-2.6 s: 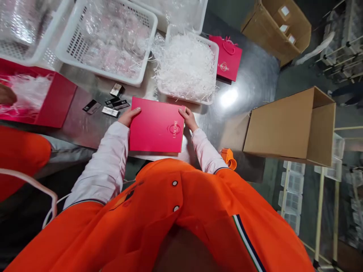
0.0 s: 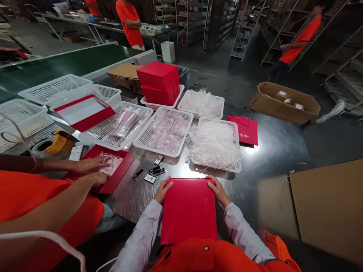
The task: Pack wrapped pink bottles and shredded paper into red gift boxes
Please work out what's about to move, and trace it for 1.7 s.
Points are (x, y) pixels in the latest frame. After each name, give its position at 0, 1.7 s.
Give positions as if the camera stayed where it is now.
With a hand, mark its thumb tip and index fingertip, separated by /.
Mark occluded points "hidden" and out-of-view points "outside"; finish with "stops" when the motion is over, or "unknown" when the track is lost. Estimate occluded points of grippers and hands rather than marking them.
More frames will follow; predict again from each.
red gift box: (189, 210) (190, 200)

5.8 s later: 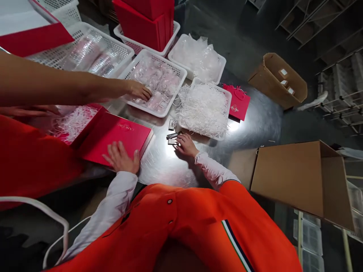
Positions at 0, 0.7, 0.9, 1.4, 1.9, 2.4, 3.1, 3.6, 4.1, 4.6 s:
small black and white box: (172, 125) hidden hidden hidden (168, 126) (188, 170) (196, 156) (192, 173) (191, 176) (186, 174)
clear bubble wrap pouch: hidden hidden (196, 76) (238, 117) (203, 166) (196, 159) (198, 153) (188, 174) (190, 166) (183, 172)
left hand: (135, 149)/(116, 142) (196, 110)/(191, 98) (203, 121)/(201, 115) (195, 107)/(196, 103) (168, 130)/(161, 128) (190, 173)/(189, 169) (199, 157)/(195, 156) (190, 176)/(190, 164) (191, 175)/(188, 166) (183, 174)/(182, 166)
right hand: (176, 146)/(174, 139) (184, 89)/(186, 87) (199, 67)/(199, 70) (237, 132)/(233, 133) (193, 171)/(193, 167) (191, 166)/(188, 164) (184, 168)/(182, 164) (192, 179)/(190, 168) (189, 178)/(193, 170) (186, 181)/(185, 166)

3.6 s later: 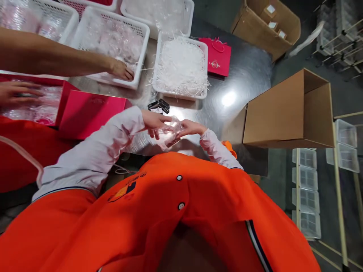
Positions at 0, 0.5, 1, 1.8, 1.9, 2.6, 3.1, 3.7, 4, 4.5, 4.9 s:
small black and white box: (156, 112) (156, 112) (156, 112) (156, 112) (156, 112) (155, 113) (154, 113) (159, 108) (154, 126) (159, 121) (158, 122)
clear bubble wrap pouch: (170, 131) (169, 123) (165, 132) (147, 94) (148, 93) (144, 97) stops
clear bubble wrap pouch: hidden hidden hidden hidden hidden (168, 3) (163, 20) (153, 93) (149, 118) (157, 124) (152, 126)
left hand: (169, 130)/(172, 125) (172, 131)/(171, 128) (167, 134)/(166, 130) (145, 98)/(144, 97) (144, 99)/(143, 97) unknown
right hand: (176, 138)/(175, 130) (171, 135)/(176, 130) (170, 140)/(168, 127) (163, 76)/(167, 81) (164, 67)/(167, 72) (177, 12)/(177, 9) (167, 23)/(167, 22) (157, 99)/(159, 105) (157, 124)/(153, 123) (153, 139)/(148, 135) (163, 127)/(150, 113)

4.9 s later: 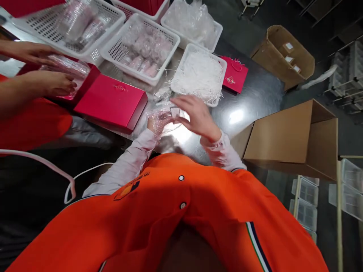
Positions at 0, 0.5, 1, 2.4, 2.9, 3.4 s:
small black and white box: (169, 115) (187, 116) (182, 129) hidden hidden hidden
small black and white box: (166, 106) (166, 106) (166, 106) hidden hidden (157, 116)
clear bubble wrap pouch: (163, 117) (174, 109) (177, 124) (154, 105) stops
clear bubble wrap pouch: hidden hidden hidden hidden (197, 9) (192, 45)
right hand: (172, 122)/(164, 106) (181, 120)/(184, 115) (180, 126)/(182, 123) (190, 60)/(189, 63) (194, 17)/(192, 16) (201, 48)/(202, 53)

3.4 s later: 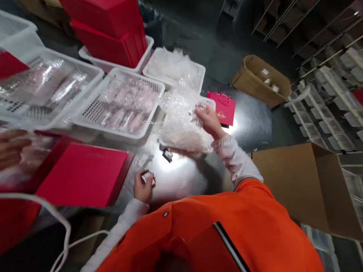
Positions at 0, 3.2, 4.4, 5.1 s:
small black and white box: (148, 178) (182, 206) hidden hidden
clear bubble wrap pouch: (180, 104) (176, 193) (148, 161) hidden
left hand: (153, 174)/(146, 172) (179, 208)/(175, 198) (155, 169)/(151, 164) (177, 127)/(155, 108)
right hand: (191, 108)/(192, 108) (180, 201)/(183, 196) (170, 187)/(171, 187) (203, 97)/(227, 85)

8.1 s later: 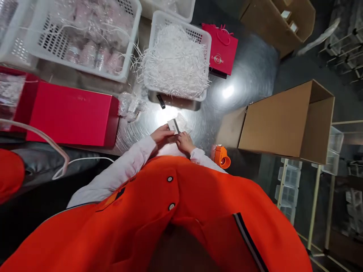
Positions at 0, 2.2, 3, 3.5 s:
clear bubble wrap pouch: (180, 122) (177, 127) (166, 125) (162, 126)
left hand: (172, 130)/(170, 125) (175, 122)/(175, 114) (165, 141)/(160, 128) (160, 128)/(157, 128)
right hand: (178, 141)/(175, 137) (176, 121)/(167, 109) (178, 122)/(173, 122) (170, 132)/(170, 128)

